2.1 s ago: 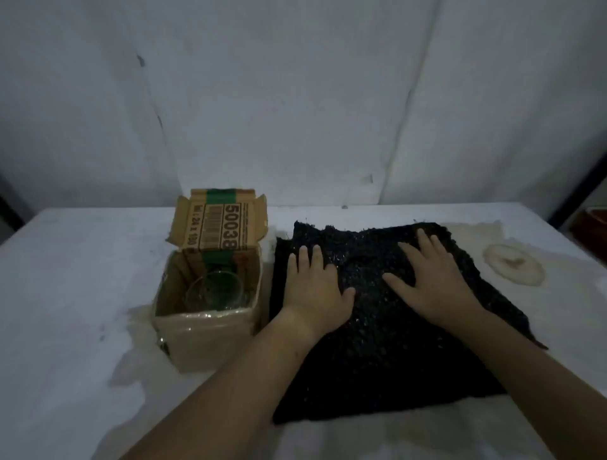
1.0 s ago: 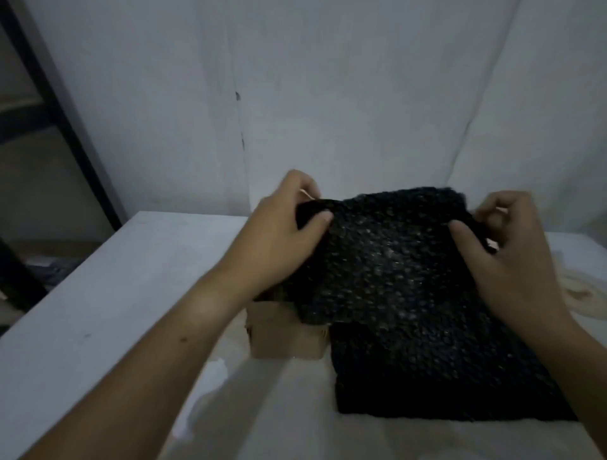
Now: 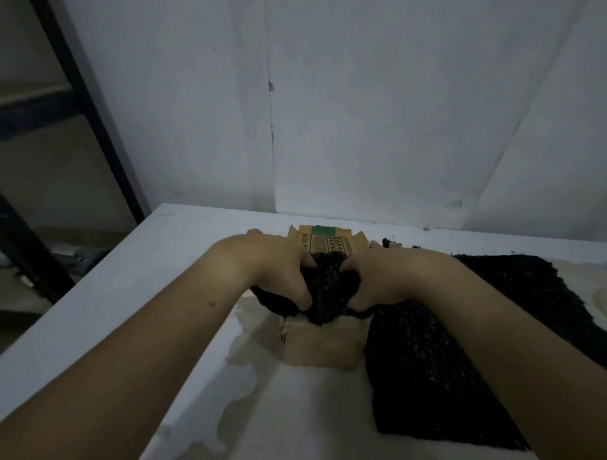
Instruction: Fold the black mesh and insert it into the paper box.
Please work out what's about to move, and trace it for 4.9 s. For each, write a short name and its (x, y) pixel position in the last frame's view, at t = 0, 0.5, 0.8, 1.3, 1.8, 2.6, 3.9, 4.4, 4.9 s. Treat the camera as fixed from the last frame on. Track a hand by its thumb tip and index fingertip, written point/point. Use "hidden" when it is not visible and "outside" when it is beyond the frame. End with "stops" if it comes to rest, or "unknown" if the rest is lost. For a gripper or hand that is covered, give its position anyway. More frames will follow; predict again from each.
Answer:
left hand: (313, 306)/(318, 277) (315, 306)/(318, 279) (322, 306)/(325, 269) (309, 326)/(295, 326) (289, 277)/(303, 258) (317, 293)/(312, 254) (323, 296)/(307, 278) (313, 300)/(305, 285) (320, 301)/(305, 289)
right hand: (347, 306)/(342, 281) (347, 307)/(331, 250) (336, 320)/(333, 275) (350, 287)/(345, 263) (338, 322)/(340, 286) (348, 300)/(334, 260) (346, 301)/(351, 295) (356, 295)/(341, 254) (331, 317)/(319, 266)

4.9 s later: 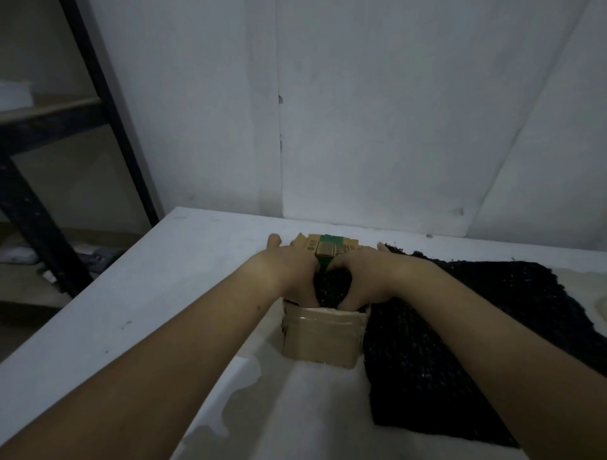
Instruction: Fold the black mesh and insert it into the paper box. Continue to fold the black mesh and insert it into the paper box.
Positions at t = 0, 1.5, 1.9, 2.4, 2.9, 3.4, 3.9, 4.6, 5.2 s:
black mesh sheet: (484, 304) (484, 304) (484, 304) (484, 304) (484, 304) (503, 333) (509, 326) (330, 271) (334, 281)
left hand: (322, 297)/(308, 287) (340, 303)/(321, 287) (343, 305)/(321, 281) (352, 285)/(357, 258) (433, 350)/(429, 315) (433, 330)/(444, 306) (451, 291)/(477, 291) (306, 290)/(307, 251) (324, 300)/(323, 285)
right hand: (332, 313)/(322, 265) (345, 310)/(331, 268) (343, 312)/(332, 268) (386, 293)/(376, 248) (481, 342)/(486, 310) (495, 346)/(496, 332) (515, 324)/(516, 331) (344, 281)/(346, 272) (358, 273)/(356, 237)

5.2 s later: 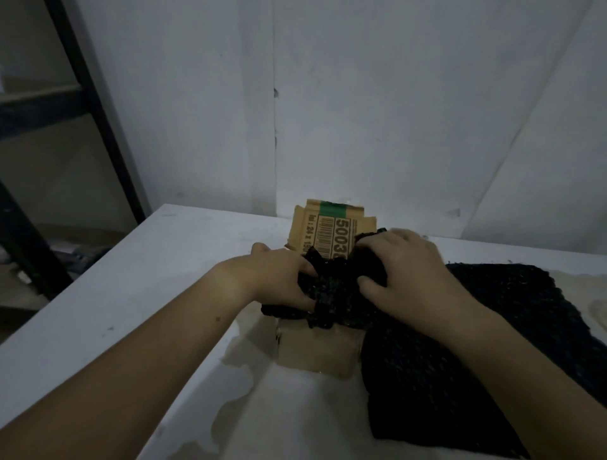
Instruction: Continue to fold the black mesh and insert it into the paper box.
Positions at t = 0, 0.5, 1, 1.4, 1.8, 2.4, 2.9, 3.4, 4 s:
black mesh sheet: (334, 287) (330, 288) (321, 285) (313, 296) (297, 297) (298, 311) (302, 311) (308, 309) (316, 299)
left hand: (321, 307)/(319, 288) (327, 305)/(327, 252) (329, 305)/(324, 251) (322, 281)/(317, 243) (296, 296)/(288, 268) (283, 284)/(286, 276) (294, 292)/(287, 276) (283, 284)/(290, 287) (309, 320)/(294, 328)
right hand: (357, 278)/(355, 240) (360, 287)/(344, 270) (338, 287)/(335, 267) (322, 267)/(305, 252) (306, 293)/(294, 272) (313, 299)/(278, 299) (311, 295)/(281, 308) (294, 333)/(282, 309) (345, 345)/(356, 318)

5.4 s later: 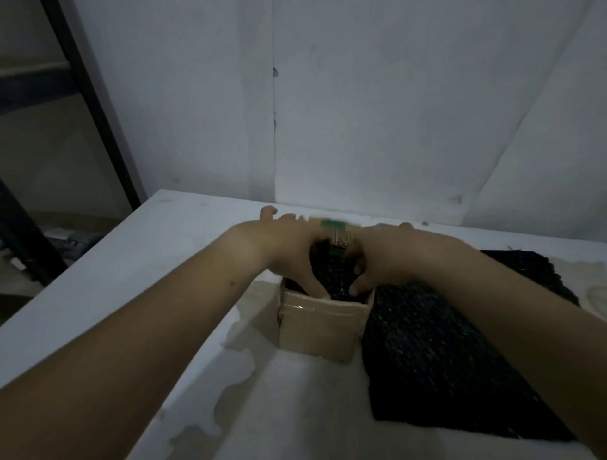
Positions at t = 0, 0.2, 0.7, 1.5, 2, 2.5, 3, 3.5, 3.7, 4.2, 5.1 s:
black mesh sheet: (446, 327) (446, 327) (446, 327) (446, 327) (446, 327) (446, 327) (446, 327) (446, 327) (446, 327) outside outside
left hand: (331, 298)/(334, 243) (329, 298)/(329, 247) (330, 299)/(318, 275) (300, 279)/(304, 261) (300, 290)/(309, 271) (312, 293)/(310, 272) (325, 269)/(325, 232) (446, 350)/(446, 332) (419, 336)/(410, 321) (433, 339)/(426, 324) (472, 289)/(462, 265)
right hand: (344, 295)/(345, 263) (349, 294)/(348, 274) (333, 307)/(332, 275) (345, 300)/(350, 262) (334, 302)/(339, 274) (333, 307)/(318, 260) (352, 280)/(335, 223) (467, 335)/(464, 292) (480, 340)/(480, 313) (500, 329)/(500, 334) outside

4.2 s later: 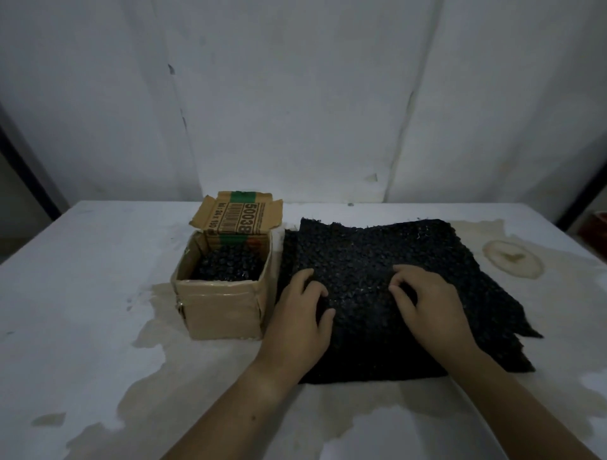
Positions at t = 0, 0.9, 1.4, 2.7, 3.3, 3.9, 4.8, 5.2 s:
black mesh sheet: (379, 289) (343, 212) (164, 242) (179, 248) (173, 246) (186, 252) (167, 253) (154, 254)
left hand: (334, 306)/(329, 294) (327, 251)/(335, 233) (139, 218)/(115, 193) (230, 270)/(229, 258) (230, 268)/(205, 204) (230, 266)/(202, 272) (203, 265)/(219, 228) (200, 266)/(211, 252)
right hand: (394, 288)/(393, 293) (528, 71)/(513, 77) (225, 260)/(229, 256) (250, 253)/(246, 243) (240, 241)/(249, 213) (249, 263)/(257, 255) (245, 253)/(219, 237) (247, 256)/(246, 235)

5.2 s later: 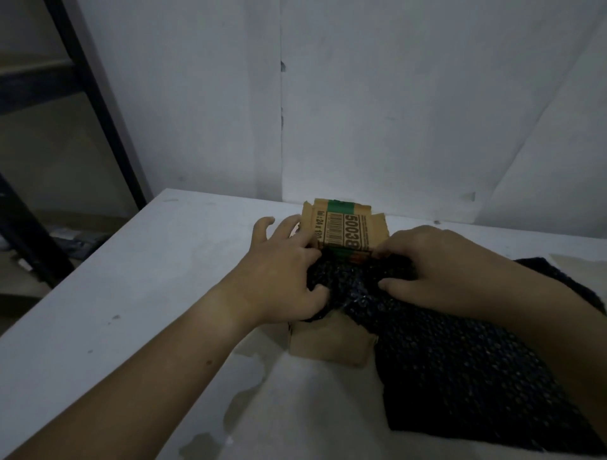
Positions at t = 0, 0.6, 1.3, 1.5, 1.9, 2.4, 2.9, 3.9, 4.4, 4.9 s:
black mesh sheet: (345, 286) (347, 284) (339, 284) (339, 283) (335, 284) (339, 282) (339, 282) (311, 273) (319, 266) (318, 271)
left hand: (326, 285)/(318, 264) (322, 293)/(333, 256) (324, 293)/(335, 258) (325, 293)/(335, 256) (324, 292)/(333, 257) (324, 290)/(333, 257) (324, 290)/(332, 254) (284, 292)/(297, 281) (308, 277)/(317, 264) (302, 277)/(303, 264)
right hand: (375, 279)/(364, 253) (376, 274)/(360, 274) (355, 350)/(346, 325) (355, 342)/(369, 335) (347, 338)/(342, 327) (372, 329)/(378, 293) (367, 331)/(369, 285) (325, 324)/(309, 290) (333, 321)/(307, 270) (323, 323)/(298, 299)

